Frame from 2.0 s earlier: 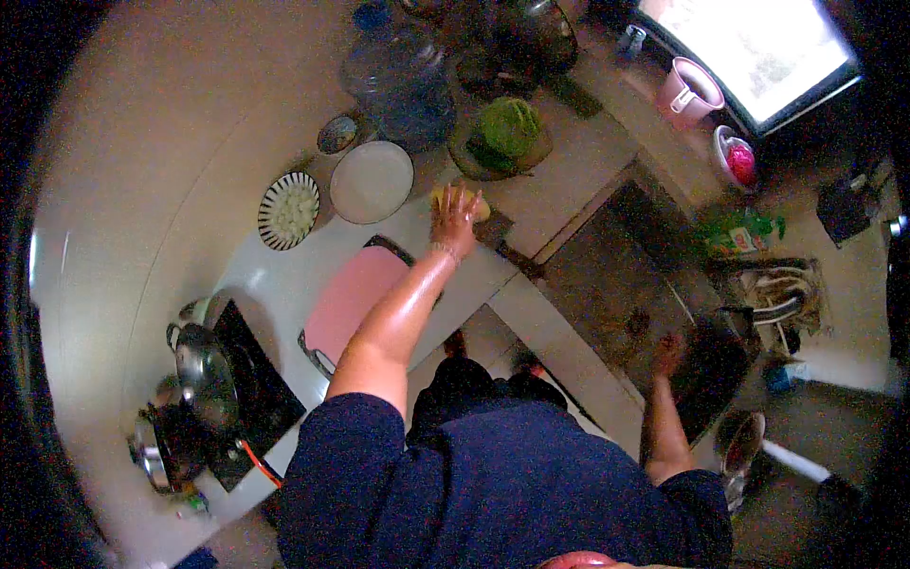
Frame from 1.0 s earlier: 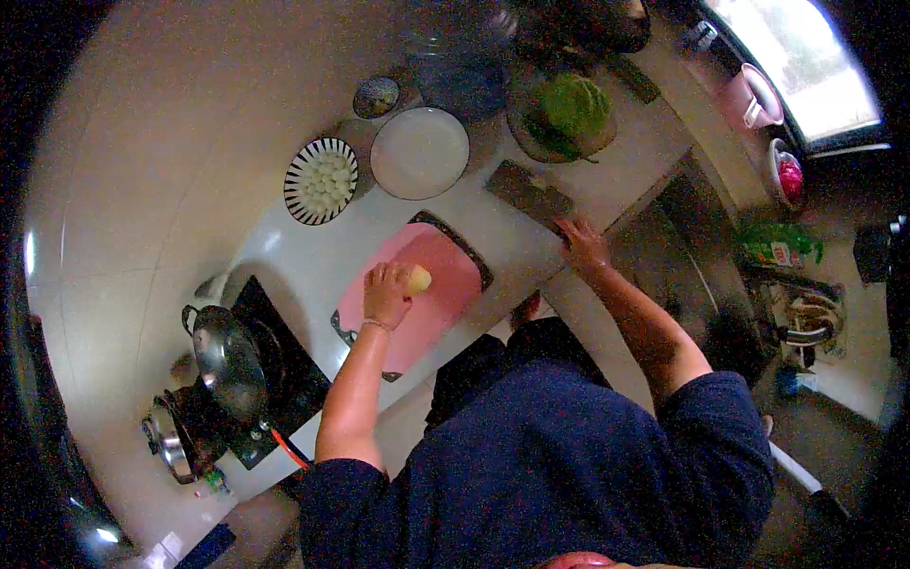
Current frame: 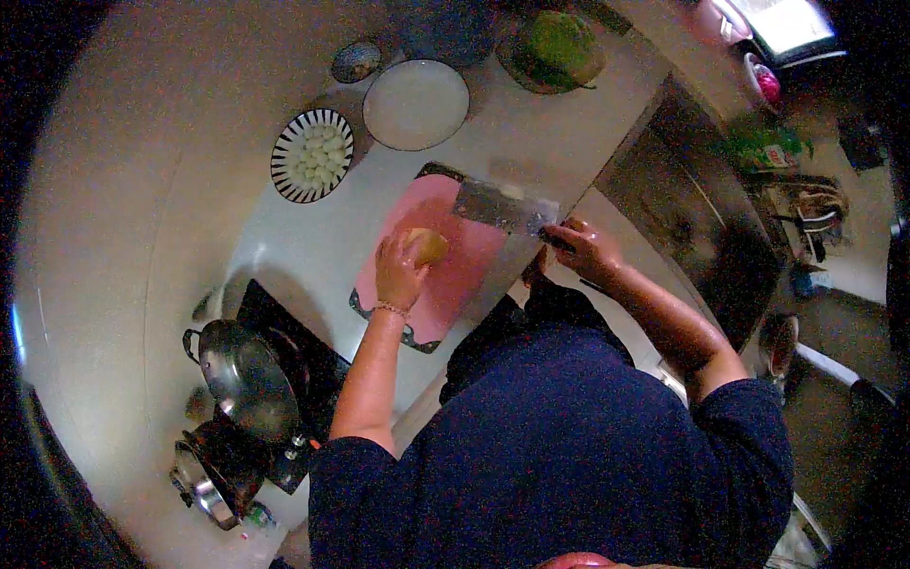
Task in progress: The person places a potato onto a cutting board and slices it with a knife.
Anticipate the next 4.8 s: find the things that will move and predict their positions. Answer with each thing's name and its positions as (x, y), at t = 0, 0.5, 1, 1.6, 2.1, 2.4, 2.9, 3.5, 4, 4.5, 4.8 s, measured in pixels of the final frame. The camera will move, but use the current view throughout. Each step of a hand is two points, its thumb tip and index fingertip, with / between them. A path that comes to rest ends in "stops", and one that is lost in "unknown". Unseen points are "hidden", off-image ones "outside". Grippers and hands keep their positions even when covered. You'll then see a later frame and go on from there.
steel cleaver with dark handle: (508, 211) (466, 232) (456, 237) (468, 215) (465, 237) (471, 236) (469, 233) stops
small potato slice: (512, 191) (443, 218) hidden hidden (445, 207) stops
left hand: (426, 263)/(418, 237) (439, 220)/(436, 217) (432, 203)/(429, 196) (411, 269)/(415, 246) (410, 285)/(422, 269) (409, 287)/(423, 271) (425, 273)/(430, 234) (421, 272)/(427, 249) (428, 256)/(440, 233) (428, 268)/(428, 251) (436, 271)/(431, 260)
right hand: (560, 252)/(549, 228) (496, 259)/(485, 238) (511, 265)/(496, 249) (508, 248)/(503, 231) (502, 262)/(495, 242) (512, 260)/(501, 238) (512, 254)/(503, 236) (508, 253)/(502, 238) (501, 252)/(501, 242) (507, 251)/(493, 229) (520, 248)/(501, 223)

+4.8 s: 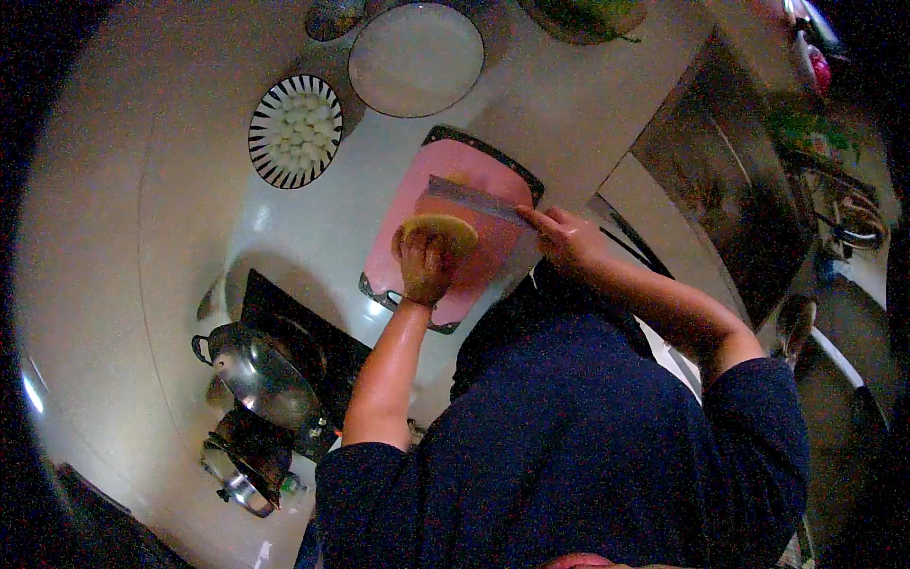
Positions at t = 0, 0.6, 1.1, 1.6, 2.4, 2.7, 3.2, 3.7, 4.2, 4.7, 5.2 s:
peeled yellow potato: (438, 235) (447, 245) (437, 228) (437, 233) (438, 248) (435, 246) (439, 255) (453, 259) (456, 256) (452, 254) (407, 268)
steel cleaver with dark handle: (476, 199) (515, 175) (479, 213) (462, 229) (490, 195) (521, 175) (472, 172) (471, 187) (478, 190) (465, 160) (388, 179)
left hand: (447, 251)/(441, 241) (455, 269)/(441, 243) (452, 246)/(444, 231) (461, 241)/(447, 229) (455, 258)/(436, 243) (453, 259)/(426, 241) (447, 270)/(425, 257) (471, 269)/(461, 251) (472, 272)/(461, 251) (465, 268)/(449, 246) (419, 280)/(389, 269)
right hand: (541, 236)/(521, 209) (579, 230)/(564, 202) (547, 244)/(523, 221) (536, 263)/(521, 244) (542, 228)/(536, 210) (574, 212)/(571, 195) (532, 193)/(525, 176) (549, 191)/(533, 178) (553, 194)/(531, 183) (523, 176)/(513, 158) (442, 187)/(440, 175)

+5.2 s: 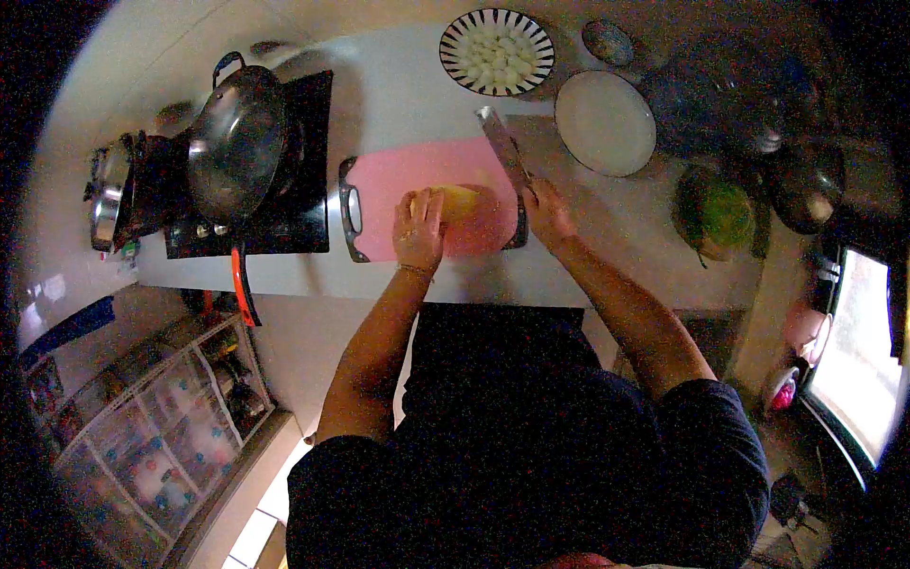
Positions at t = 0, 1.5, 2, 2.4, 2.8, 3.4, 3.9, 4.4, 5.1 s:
peeled yellow potato: (445, 205) (420, 215) (427, 206) (440, 181) (396, 198) (388, 203) (422, 207) (432, 210) (437, 210)
steel cleaver with dark handle: (503, 148) (476, 196) (480, 193) (491, 184) (503, 186) (498, 194) (495, 195) (476, 194) (448, 209)
left hand: (439, 221)/(438, 191) (420, 242)/(424, 224) (429, 227)/(437, 199) (438, 198)/(435, 164) (380, 202)/(401, 195) (359, 202)/(400, 190) (426, 224)/(419, 188) (427, 232)/(437, 210) (443, 225)/(433, 209)
right hand: (525, 192)/(529, 185) (526, 243)/(515, 222) (528, 241)/(520, 222) (529, 231)/(528, 222) (535, 234)/(535, 222) (531, 241)/(531, 231) (529, 243)/(530, 233) (519, 238)/(515, 224) (503, 250)/(494, 229)

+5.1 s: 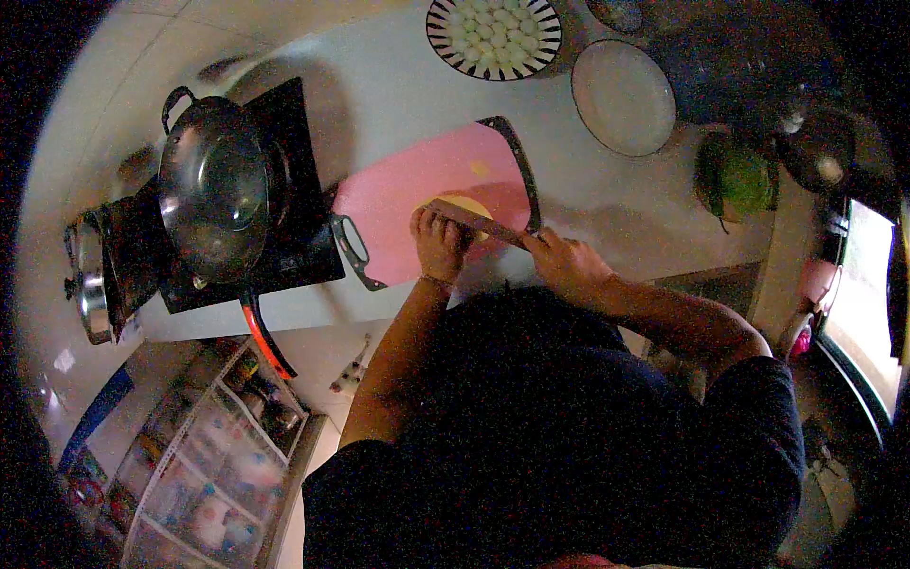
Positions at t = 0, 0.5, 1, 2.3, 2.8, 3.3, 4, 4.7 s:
steel cleaver with dark handle: (476, 222) (474, 217) (454, 202) (455, 201) (445, 187) (480, 220) (451, 196) (465, 214)
thin oval potato slice: hidden hidden hidden hidden (471, 184) (471, 184) (471, 184) (487, 204)
left hand: (466, 231)/(455, 218) (468, 226)/(454, 212) (466, 223)/(455, 211) (465, 223)/(453, 215) (465, 223)/(453, 214) (464, 223)/(452, 212) (460, 224)/(454, 218) (451, 251)/(443, 239)
right hand: (542, 259)/(530, 238) (539, 255)/(533, 240) (516, 237)/(517, 226) (517, 234)/(519, 229) (491, 200)/(493, 202) (540, 260)/(538, 248) (495, 198)/(494, 206) (515, 235)/(519, 204)

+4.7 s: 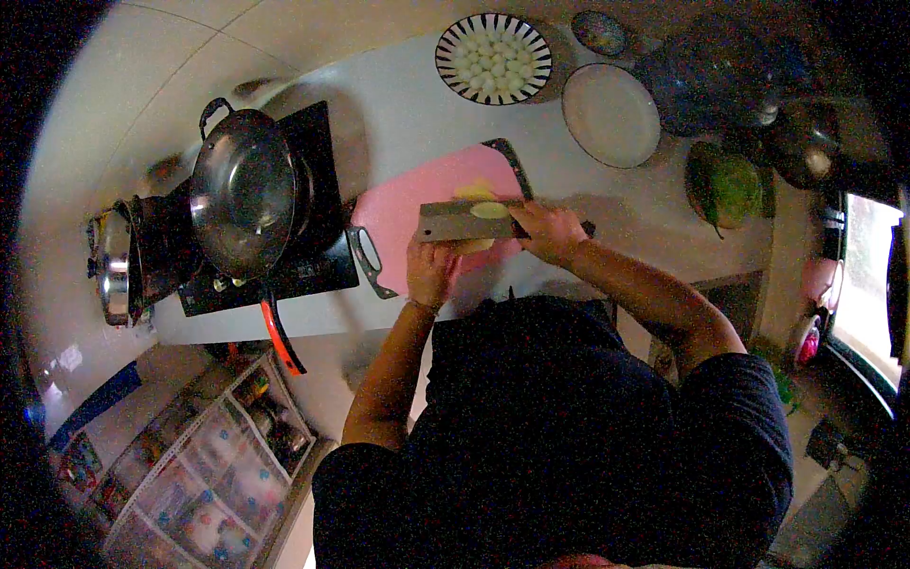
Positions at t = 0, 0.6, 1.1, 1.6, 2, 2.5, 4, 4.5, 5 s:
steel cleaver with dark handle: (468, 220) (479, 231) (489, 227) (548, 221) (555, 209) (557, 208) (555, 210) (521, 199) (534, 200)
thin oval potato slice: (488, 211) (491, 212) (478, 179) (478, 186) (476, 183) (480, 184) hidden (468, 183) (468, 189)
left hand: (457, 257)/(449, 244) (488, 214)/(488, 207) (480, 182)/(475, 174) (466, 182)/(461, 168) (450, 187)/(450, 187) (477, 182)/(480, 177) (463, 189)/(464, 172) (449, 185)/(454, 169) (451, 182)/(454, 167)
right hand: (514, 239)/(516, 211) (520, 246)/(518, 227) (539, 254)/(538, 229) (592, 262)/(591, 243) (596, 252)/(592, 234) (595, 252)/(596, 237) (591, 253)/(590, 239) (549, 242)/(557, 250) (564, 239)/(570, 247)

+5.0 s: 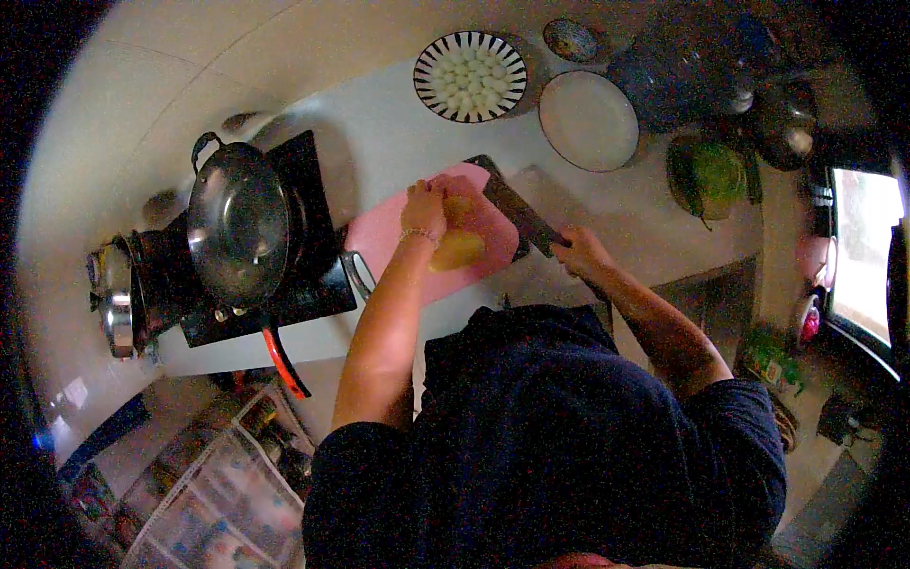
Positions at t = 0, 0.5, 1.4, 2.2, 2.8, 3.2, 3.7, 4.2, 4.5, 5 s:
steel cleaver with dark handle: (519, 212) (507, 225) (487, 229) (484, 224) (490, 232) (476, 234) (447, 247) (428, 243) (431, 241) (449, 248)
left hand: (438, 201)/(440, 186) (401, 279)/(395, 263) (458, 295)/(445, 271) (453, 269)/(445, 238) (433, 267)/(438, 243) (447, 276)/(445, 253) stops
right hand: (552, 247)/(559, 254) (542, 260)/(549, 267) (539, 249)/(536, 240) (528, 248)/(527, 242) (537, 256)/(539, 250) (524, 246)/(517, 237) (512, 252)/(495, 242) (473, 255)/(455, 236) (471, 257)/(454, 232) (512, 250)/(499, 239)

